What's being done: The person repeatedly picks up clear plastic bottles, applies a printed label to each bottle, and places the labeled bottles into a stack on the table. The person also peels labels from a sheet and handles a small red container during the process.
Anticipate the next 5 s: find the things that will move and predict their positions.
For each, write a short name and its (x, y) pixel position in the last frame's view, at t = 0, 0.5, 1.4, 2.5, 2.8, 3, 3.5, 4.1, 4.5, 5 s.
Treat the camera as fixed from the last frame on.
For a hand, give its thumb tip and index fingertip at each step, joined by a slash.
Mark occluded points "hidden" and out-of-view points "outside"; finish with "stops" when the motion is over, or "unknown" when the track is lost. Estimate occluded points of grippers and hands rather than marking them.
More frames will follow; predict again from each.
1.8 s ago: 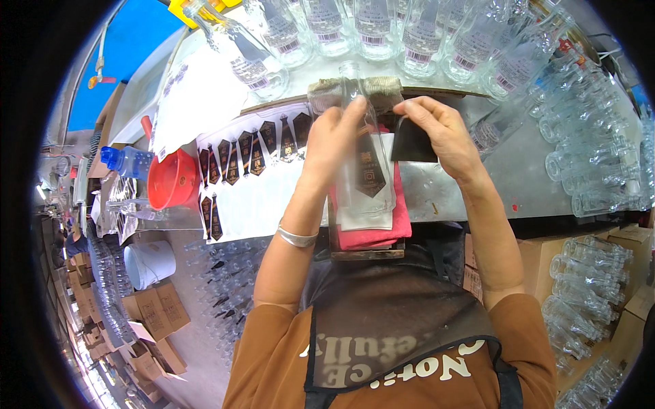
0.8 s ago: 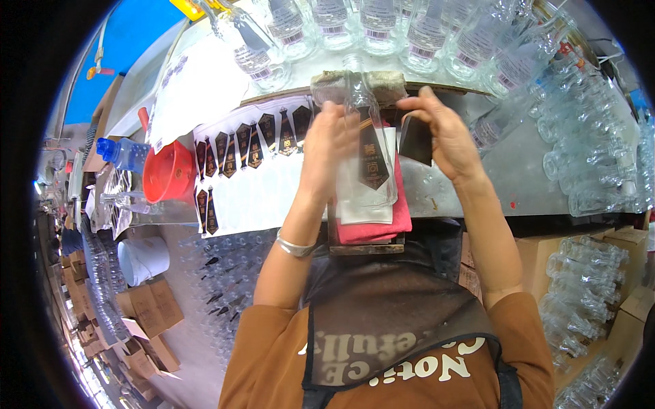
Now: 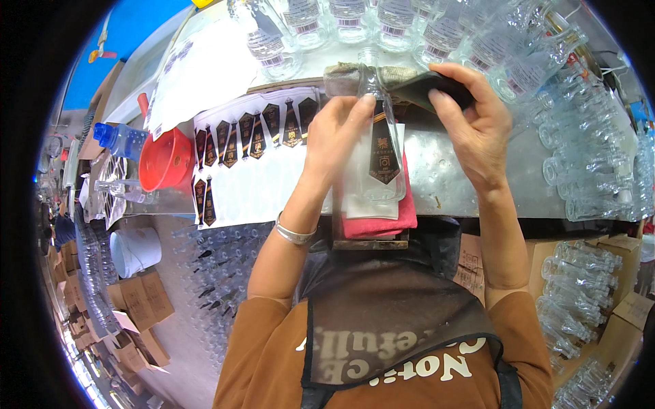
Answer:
black rubber squeegee: (430, 90) (445, 118) (373, 190) (420, 212) (410, 88) (406, 81) (429, 180) (412, 166) (411, 164) (422, 188)
left hand: (370, 101)/(358, 105) (367, 96)/(361, 106) (330, 163)/(315, 133) (366, 161)/(348, 125) (359, 166)/(345, 131) (363, 178)/(342, 134) (367, 153)/(343, 117) (375, 151)/(350, 115) unknown
right hand: (435, 94)/(431, 67) (453, 117)/(452, 93) (390, 210)/(372, 207) (425, 217)/(418, 203) (406, 93)/(403, 72) (405, 81)/(399, 63) (423, 132)/(407, 134) (374, 112)/(383, 112) (373, 113)/(383, 113) (399, 135)/(387, 133)

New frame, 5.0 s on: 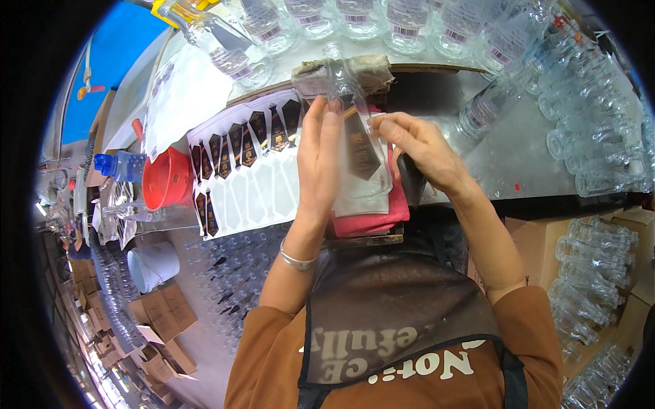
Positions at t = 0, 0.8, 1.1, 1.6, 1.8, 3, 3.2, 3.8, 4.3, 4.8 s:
black rubber squeegee: (411, 179) (411, 198) (403, 203) (418, 174) (404, 128) (422, 181) (432, 209) (448, 208) (448, 199) (437, 197)
left hand: (330, 113)/(320, 99) (336, 122)/(322, 106) (346, 155)/(328, 126) (353, 160)/(328, 125) (368, 174)/(324, 127) (386, 195)/(336, 130) (379, 191)/(325, 134) (165, 126)/(140, 135) (189, 69)/(170, 74) (202, 94)/(185, 93)
right hand: (378, 127)/(370, 126) (376, 152)/(375, 132) (373, 161)/(372, 137) (397, 134)/(390, 126) (405, 118)/(397, 98) (405, 135)/(384, 153) (395, 157)/(384, 150) (424, 161)/(425, 146) (431, 153)/(431, 139) (420, 153)/(420, 137)

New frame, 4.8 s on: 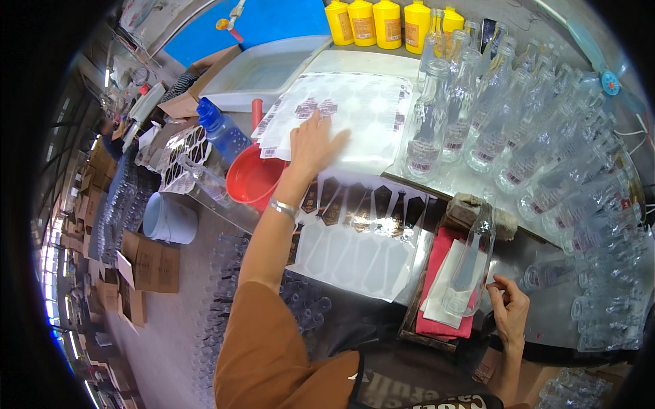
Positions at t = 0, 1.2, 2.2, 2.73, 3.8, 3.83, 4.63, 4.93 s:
black rubber squeegee: (488, 325) (488, 328) hidden hidden (479, 311) (479, 311) (489, 274) (490, 253)
clear barcode label: (325, 107) (326, 111) (320, 174) (474, 266) (465, 265) (465, 265) (469, 268) (468, 271)
left hand: (347, 135)/(328, 119) (331, 127)/(321, 112) (317, 181)/(317, 177) (461, 265)/(478, 262) (458, 278)/(473, 247) (458, 278)/(473, 247) (461, 279)/(472, 247) (454, 295)/(461, 242)
right hand: (492, 290)/(497, 278) (491, 295)/(495, 283) (484, 310)/(491, 292) (455, 311)/(480, 277) (470, 272)/(476, 249) (471, 273)/(476, 250) (501, 264)/(500, 251) (498, 248)/(500, 230)

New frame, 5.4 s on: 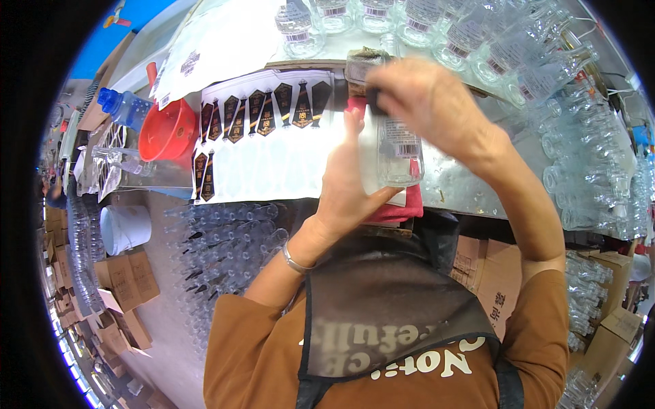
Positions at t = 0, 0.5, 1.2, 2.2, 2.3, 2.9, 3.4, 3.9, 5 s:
black rubber squeegee: (376, 100) (384, 188) (412, 187) (457, 104) (470, 135) (564, 181) (543, 135) (575, 204) hidden
clear bottle: (397, 128) (388, 118) (380, 119) (389, 95) (373, 126) (540, 160) (523, 111) (507, 129) (507, 129)
clear bottle: hidden hidden hidden hidden hidden hidden hidden (573, 179) (385, 124)
clear barcode label: (401, 136) (392, 130) (386, 136) hidden hidden hidden hidden hidden hidden
left hand: (399, 185)/(344, 109) (379, 186)/(341, 115) (377, 186)/(349, 119) (388, 116)/(361, 88) (401, 138)/(371, 90) (415, 181)/(414, 129) (409, 172)/(413, 132) (409, 184)/(412, 147) (377, 151)/(367, 120)
right hand: (390, 102)/(390, 94) (400, 155)/(395, 145) (419, 168)/(414, 150) (459, 69)/(439, 64) (455, 76)/(446, 63) (575, 138)/(580, 133) (548, 92)/(558, 87) (591, 172)/(597, 173) (399, 180)/(413, 136)

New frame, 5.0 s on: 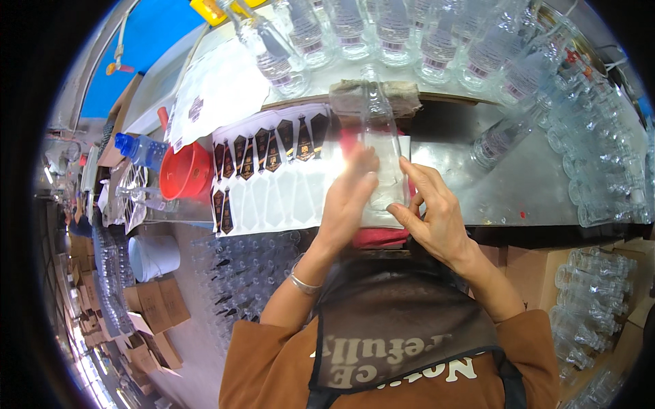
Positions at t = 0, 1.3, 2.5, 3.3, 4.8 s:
black tie-shaped label: (319, 130) (316, 196) (382, 159) (384, 163) (380, 157)
left hand: (373, 177)/(364, 147) (295, 231)/(296, 226) (385, 180)/(376, 130) (379, 161)/(375, 117) unknown
right hand: (397, 203)/(406, 158) (441, 205)/(442, 184) (395, 159)/(397, 141) (390, 167)/(398, 143) (395, 173)/(397, 150)

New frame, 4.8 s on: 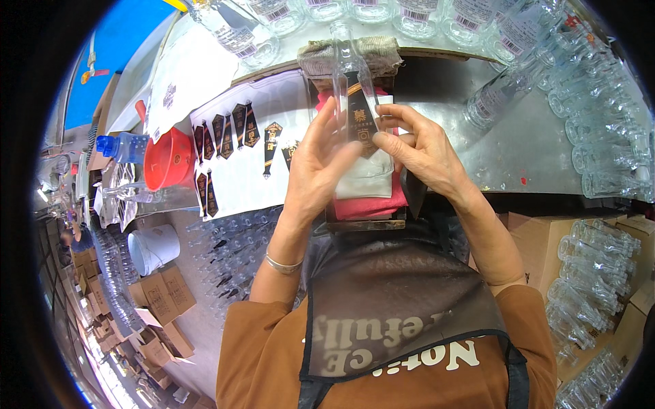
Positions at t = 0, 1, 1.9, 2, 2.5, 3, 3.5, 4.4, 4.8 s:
black rubber squeegee: (413, 191) (353, 61) (413, 108) (417, 119) (400, 121) (407, 124) (388, 65) (347, 93) (381, 56)
right hand: (376, 137)/(379, 113) (367, 57)/(351, 32) (416, 76)/(396, 81) (411, 79)/(393, 89) (348, 64)/(364, 97) (356, 71)/(364, 98) (396, 59)/(387, 37) (366, 111)/(351, 98) (376, 77)/(366, 61)

